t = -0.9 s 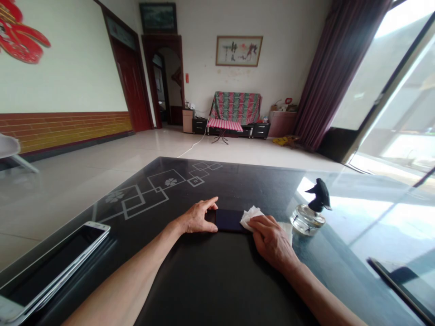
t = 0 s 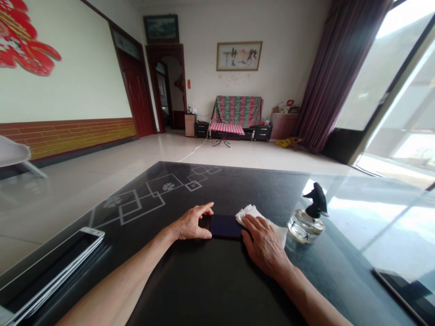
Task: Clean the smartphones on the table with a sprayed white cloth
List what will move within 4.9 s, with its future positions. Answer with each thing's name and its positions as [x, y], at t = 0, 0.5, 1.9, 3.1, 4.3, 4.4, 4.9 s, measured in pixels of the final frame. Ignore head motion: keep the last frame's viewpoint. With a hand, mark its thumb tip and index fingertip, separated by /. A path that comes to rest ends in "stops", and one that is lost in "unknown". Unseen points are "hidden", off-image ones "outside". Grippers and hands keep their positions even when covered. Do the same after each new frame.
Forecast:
white cloth: [256, 219] [253, 227] [244, 221] [230, 217] [259, 220] [258, 219] [262, 228]
dark blue smartphone: [226, 226] [223, 226] [219, 227] [253, 229] [228, 226] stops
left hand: [209, 235]/[216, 204] [209, 235]/[216, 203] [208, 237]/[216, 204] [201, 231]/[215, 204] [205, 232]/[217, 204] stops
right hand: [245, 230]/[240, 218] [242, 235]/[235, 237] [231, 233]/[222, 223] [218, 229]/[210, 227] [248, 228]/[241, 220] [247, 224]/[240, 217] [251, 240]/[242, 229]

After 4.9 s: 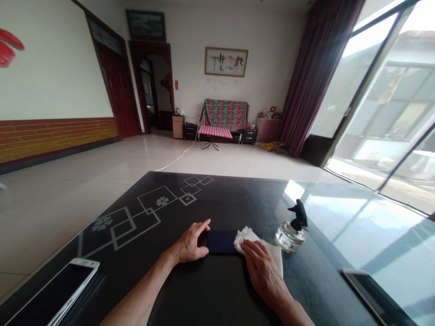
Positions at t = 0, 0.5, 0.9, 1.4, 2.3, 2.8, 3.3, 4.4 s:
white cloth: [256, 243] [249, 241] [238, 235] [243, 246] [233, 239] [232, 241] [230, 237] [232, 242]
dark blue smartphone: [224, 242] [221, 241] [215, 242] [217, 242] [212, 239] [210, 241] [251, 246] [230, 234]
right hand: [246, 255]/[238, 244] [239, 253]/[230, 244] [227, 244]/[217, 239] [232, 263]/[222, 254] [223, 254]/[212, 244] [220, 251]/[210, 241] [215, 241]/[205, 236] [221, 254]/[209, 244]

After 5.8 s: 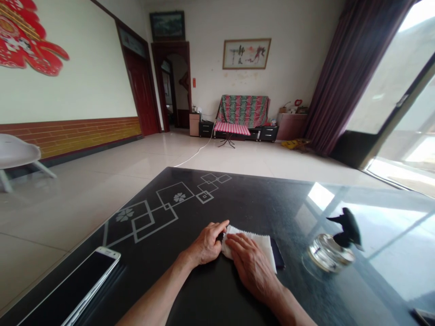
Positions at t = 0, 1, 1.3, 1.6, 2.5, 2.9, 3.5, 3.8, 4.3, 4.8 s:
white cloth: [249, 244] [251, 258] [258, 256] [254, 238] [267, 256] [260, 244] [264, 261] [251, 244] [259, 257] [259, 253]
dark blue smartphone: [276, 254] [253, 242] [238, 246] [242, 249] [241, 246] [236, 247] [243, 245] [229, 245] stops
left hand: [216, 242]/[231, 222] [215, 242]/[233, 223] [218, 246]/[234, 223] [227, 257]/[234, 223] [228, 260]/[235, 224] stops
right hand: [234, 250]/[222, 240] [253, 267]/[242, 248] [263, 263]/[252, 248] [261, 240]/[253, 234] [271, 270]/[258, 253] [262, 254]/[252, 240] [267, 275]/[253, 255] [252, 252]/[241, 239] [261, 269]/[249, 252] [244, 247]/[242, 250]

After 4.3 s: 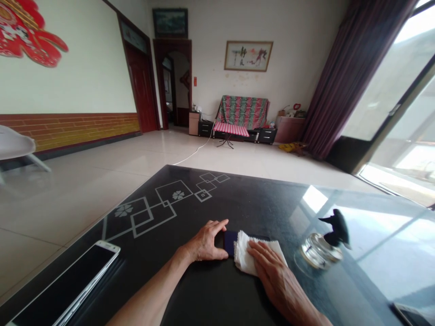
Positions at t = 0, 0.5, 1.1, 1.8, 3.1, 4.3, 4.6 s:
white cloth: [254, 254] [254, 250] [252, 253] [243, 240] [257, 243] [254, 245] [263, 245]
dark blue smartphone: [232, 242] [229, 242] [240, 238] [269, 247] [232, 245] stops
left hand: [225, 258]/[231, 221] [226, 257]/[231, 220] [221, 253]/[231, 221] [218, 247]/[231, 221] [213, 239]/[228, 217] [213, 238]/[228, 217] [216, 242]/[229, 218]
right hand: [256, 265]/[245, 249] [240, 244]/[238, 247] [240, 254]/[233, 247] [233, 243]/[227, 236] [244, 243]/[239, 237] [241, 243]/[237, 241] [249, 243]/[245, 238]

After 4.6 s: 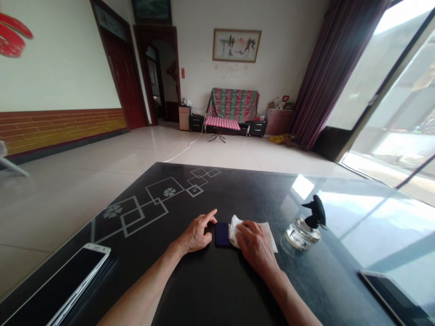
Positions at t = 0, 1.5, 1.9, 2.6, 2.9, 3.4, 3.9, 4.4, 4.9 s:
white cloth: [251, 233] [252, 233] [239, 229] [259, 235] [251, 234] [240, 232] [263, 228] [245, 227] [235, 227]
dark blue smartphone: [226, 235] [229, 233] [222, 234] [232, 233] [227, 232] [223, 238] [235, 234] [226, 234] [259, 239]
left hand: [208, 234]/[220, 210] [216, 245]/[223, 212] [217, 247]/[223, 210] [216, 246]/[224, 212] [210, 243]/[223, 212] [204, 236]/[222, 212] [210, 242]/[223, 212] [212, 243]/[223, 211] [205, 240]/[222, 211]
right hand: [239, 232]/[235, 228] [242, 231]/[235, 230] [228, 229]/[219, 224] [254, 233]/[245, 231] [242, 237]/[233, 234] [231, 237]/[224, 232] [253, 224]/[248, 224] [234, 227]/[228, 225] [224, 231]/[218, 228]

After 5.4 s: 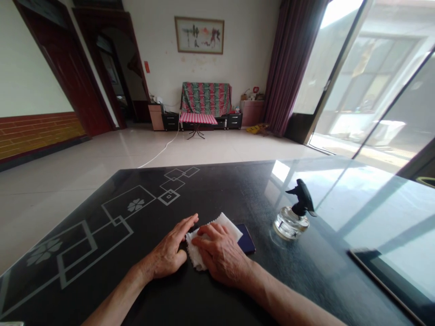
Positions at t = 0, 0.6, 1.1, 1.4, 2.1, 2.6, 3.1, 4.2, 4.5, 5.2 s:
white cloth: [212, 239] [225, 246] [242, 242] [245, 240] [242, 234] [245, 235] [246, 246] [235, 239] stops
dark blue smartphone: [244, 241] [207, 237] [212, 245] [213, 245] [211, 244] [213, 245] [213, 244] [209, 242] [209, 244] [209, 241]
left hand: [177, 252]/[199, 216] [178, 251]/[199, 216] [191, 259]/[203, 220] [199, 263]/[205, 221] [196, 261]/[206, 223] [197, 261]/[207, 222] [199, 262]/[207, 224] [191, 256]/[198, 224] [191, 255]/[197, 226] [191, 247]/[198, 238]
right hand: [201, 251]/[192, 246] [216, 259]/[205, 252] [235, 249]/[222, 243] [238, 242]/[226, 236] [235, 238]/[224, 234] [237, 235]/[230, 230] [241, 252]/[235, 239] [239, 244]/[231, 233] stops

